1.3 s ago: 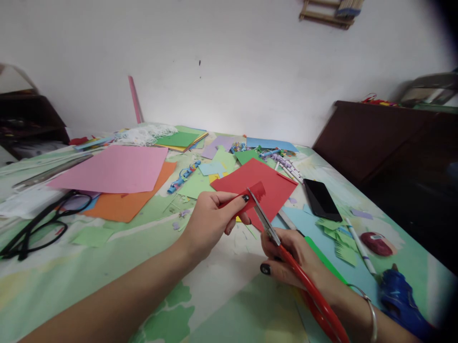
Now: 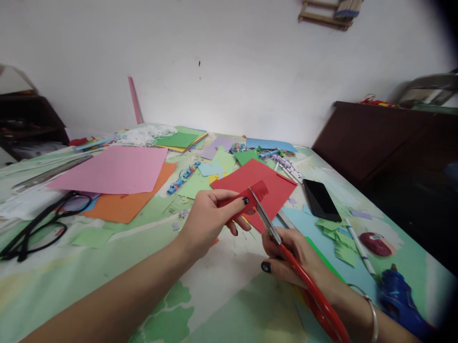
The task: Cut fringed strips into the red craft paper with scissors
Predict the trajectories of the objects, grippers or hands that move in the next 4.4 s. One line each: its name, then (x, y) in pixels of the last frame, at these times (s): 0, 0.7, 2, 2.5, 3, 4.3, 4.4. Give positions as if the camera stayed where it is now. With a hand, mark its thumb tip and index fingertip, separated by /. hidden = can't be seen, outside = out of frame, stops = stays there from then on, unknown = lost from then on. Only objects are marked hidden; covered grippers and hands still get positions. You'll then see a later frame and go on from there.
left hand: (252, 199)/(254, 205) (251, 201)/(252, 213) (252, 205)/(254, 216) (250, 201)/(252, 215) (250, 202)/(252, 217) (255, 204)/(251, 210) (255, 203)/(250, 209)
right hand: (261, 265)/(283, 256) (262, 268)/(284, 257) (259, 268)/(283, 258) (268, 275)/(284, 262) (268, 274)/(283, 261) (263, 277)/(282, 262) (264, 277)/(283, 261)

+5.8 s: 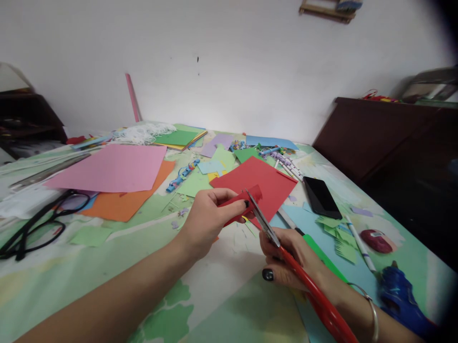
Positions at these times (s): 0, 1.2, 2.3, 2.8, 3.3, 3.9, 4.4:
right hand: (260, 277)/(281, 261) (264, 274)/(280, 258) (270, 276)/(279, 257) (262, 280)/(282, 260) (262, 280)/(281, 260) (263, 279)/(281, 259) (274, 278)/(280, 259)

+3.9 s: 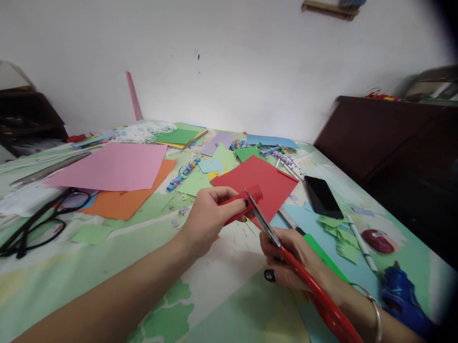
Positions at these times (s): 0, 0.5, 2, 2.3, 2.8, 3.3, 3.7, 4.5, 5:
right hand: (264, 278)/(282, 259) (275, 277)/(281, 258) (278, 277)/(282, 257) (276, 278)/(283, 258) (275, 279)/(284, 258) (277, 281)/(283, 259) (274, 278)/(283, 258) (278, 276)/(280, 257) (276, 274)/(280, 256)

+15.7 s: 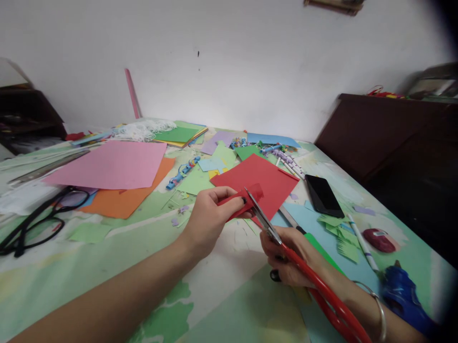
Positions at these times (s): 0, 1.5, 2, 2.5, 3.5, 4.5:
right hand: (269, 274)/(282, 255) (281, 275)/(282, 257) (274, 274)/(283, 258) (276, 276)/(280, 256) (276, 275)/(283, 256) (280, 277)/(282, 257)

